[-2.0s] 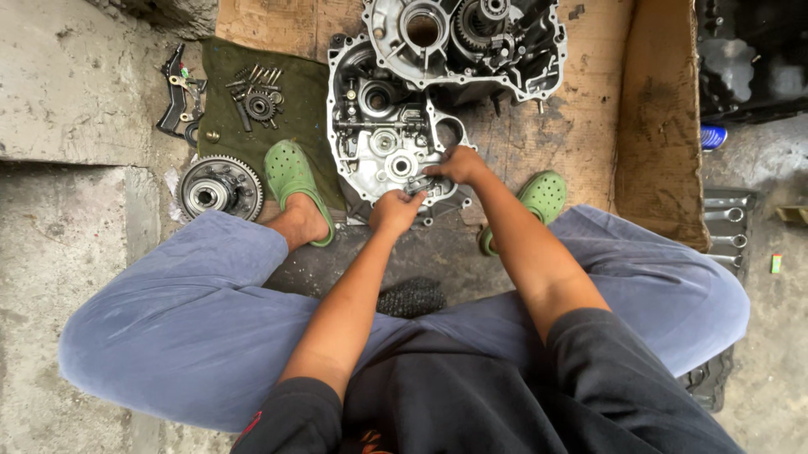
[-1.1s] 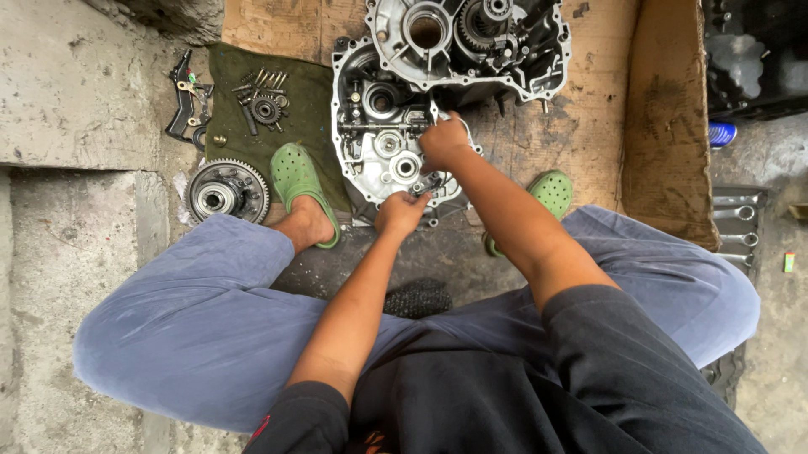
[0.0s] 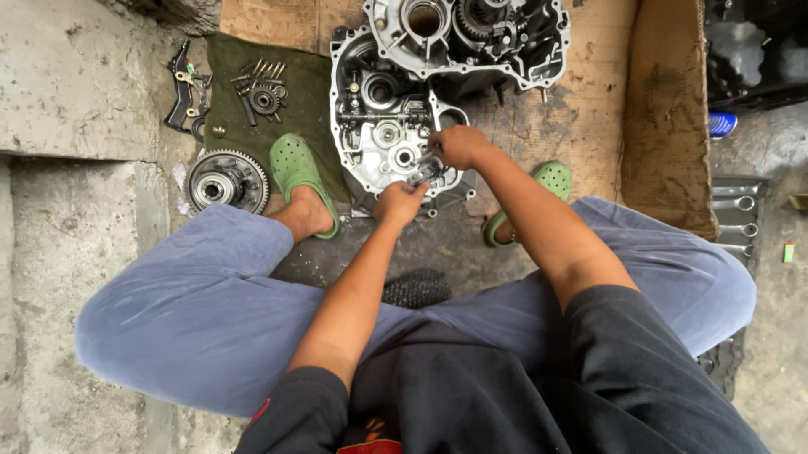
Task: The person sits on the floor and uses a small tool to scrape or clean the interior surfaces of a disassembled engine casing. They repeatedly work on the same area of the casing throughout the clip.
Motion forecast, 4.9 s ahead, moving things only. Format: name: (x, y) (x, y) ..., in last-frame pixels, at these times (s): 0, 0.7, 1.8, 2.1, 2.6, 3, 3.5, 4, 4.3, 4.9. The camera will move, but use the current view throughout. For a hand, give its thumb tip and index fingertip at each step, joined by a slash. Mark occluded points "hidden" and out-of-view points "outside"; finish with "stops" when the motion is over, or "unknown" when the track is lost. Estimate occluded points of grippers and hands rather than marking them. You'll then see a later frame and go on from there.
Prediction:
small metal hand tool: (431, 154) (407, 146) (425, 138) (417, 144) (426, 142) (416, 152) (417, 151) (429, 156) (408, 145) (433, 144)
right hand: (431, 152)/(429, 147) (414, 154)/(404, 152) (433, 139)/(425, 130) (417, 146)/(420, 141) (429, 145)/(432, 134) (417, 154)/(426, 148) (419, 153)/(429, 147) (429, 166)/(428, 153) (419, 166)/(416, 149) (427, 155)/(435, 139)

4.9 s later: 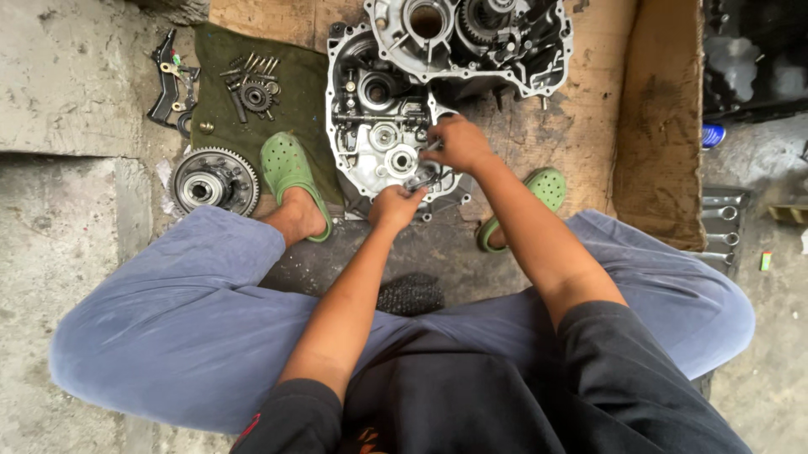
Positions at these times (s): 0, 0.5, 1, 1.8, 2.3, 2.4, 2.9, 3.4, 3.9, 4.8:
small metal hand tool: (431, 149) (409, 158) (432, 161) (423, 161) (430, 170) (432, 167) (425, 155) (412, 156) (432, 157) (409, 157)
right hand: (423, 160)/(433, 144) (416, 173)/(407, 154) (419, 171)/(436, 163) (427, 171)/(424, 153) (421, 174)/(432, 163) (425, 173)/(436, 166) (423, 167)/(423, 158) (416, 172)/(407, 155) (422, 164)/(428, 151) (413, 173)/(403, 153)

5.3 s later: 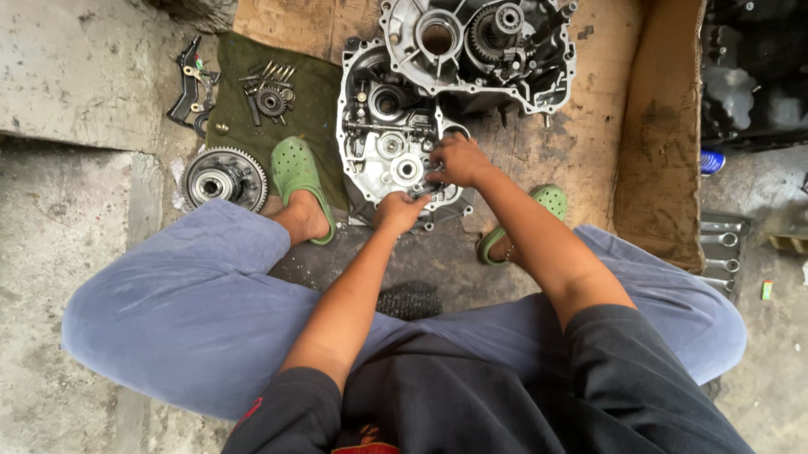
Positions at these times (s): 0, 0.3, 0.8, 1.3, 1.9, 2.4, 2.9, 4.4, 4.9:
small metal hand tool: (434, 165) (426, 166) (430, 172) (429, 166) (415, 166) (434, 172) (432, 170) (424, 170) (435, 169)
right hand: (428, 181)/(434, 166) (426, 182)/(424, 164) (421, 185)/(435, 168) (425, 180)/(428, 159) (420, 183)/(409, 161) (422, 186)/(435, 171) (429, 181)/(432, 157) (421, 183)/(423, 160) (425, 176)/(433, 165)

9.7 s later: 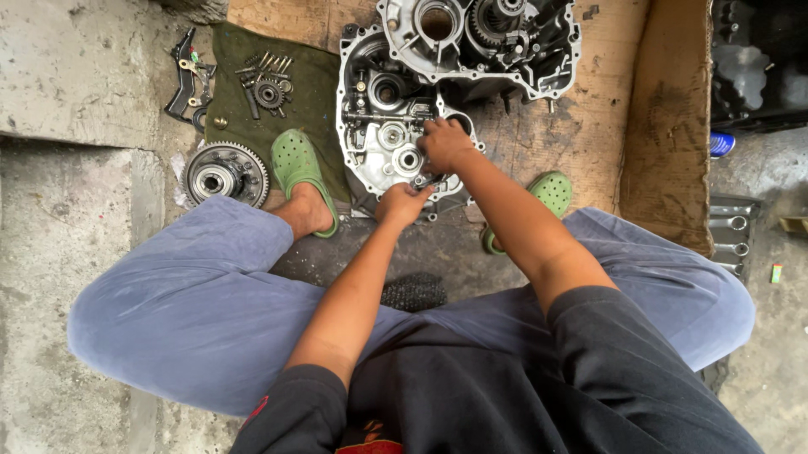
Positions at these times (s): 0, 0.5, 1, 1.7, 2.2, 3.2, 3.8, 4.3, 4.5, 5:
small metal hand tool: (425, 161) (434, 166) (429, 160) (438, 152) (429, 162) (444, 152) (415, 153) (437, 167) (438, 158) (420, 155)
right hand: (423, 175)/(421, 149) (424, 173)/(438, 157) (425, 175)/(425, 147) (425, 159)/(440, 146) (425, 173)/(423, 147) (430, 165)/(438, 154) (423, 169)/(418, 158) (430, 176)/(440, 161) (429, 168)/(437, 153) (426, 173)/(421, 150)

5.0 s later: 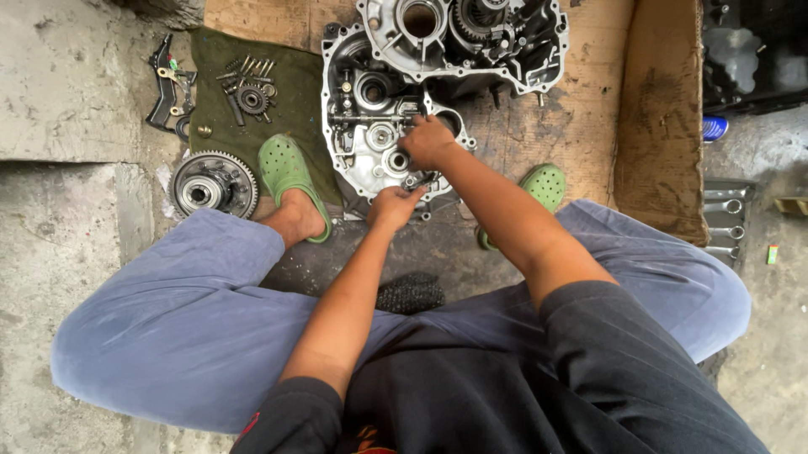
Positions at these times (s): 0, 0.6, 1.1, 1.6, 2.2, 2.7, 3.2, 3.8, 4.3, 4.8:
small metal hand tool: (408, 154) (429, 157) (409, 148) (428, 161) (416, 157) (428, 162) (423, 159) (426, 158) (431, 157) (405, 153)
right hand: (414, 172)/(408, 149) (425, 171)/(433, 152) (414, 170)/(407, 148) (421, 170)/(424, 157) (420, 164)/(417, 160) (423, 170)/(423, 161) (428, 171)/(424, 165) (423, 173)/(429, 160) (430, 169)/(428, 157) (412, 168)/(403, 152)

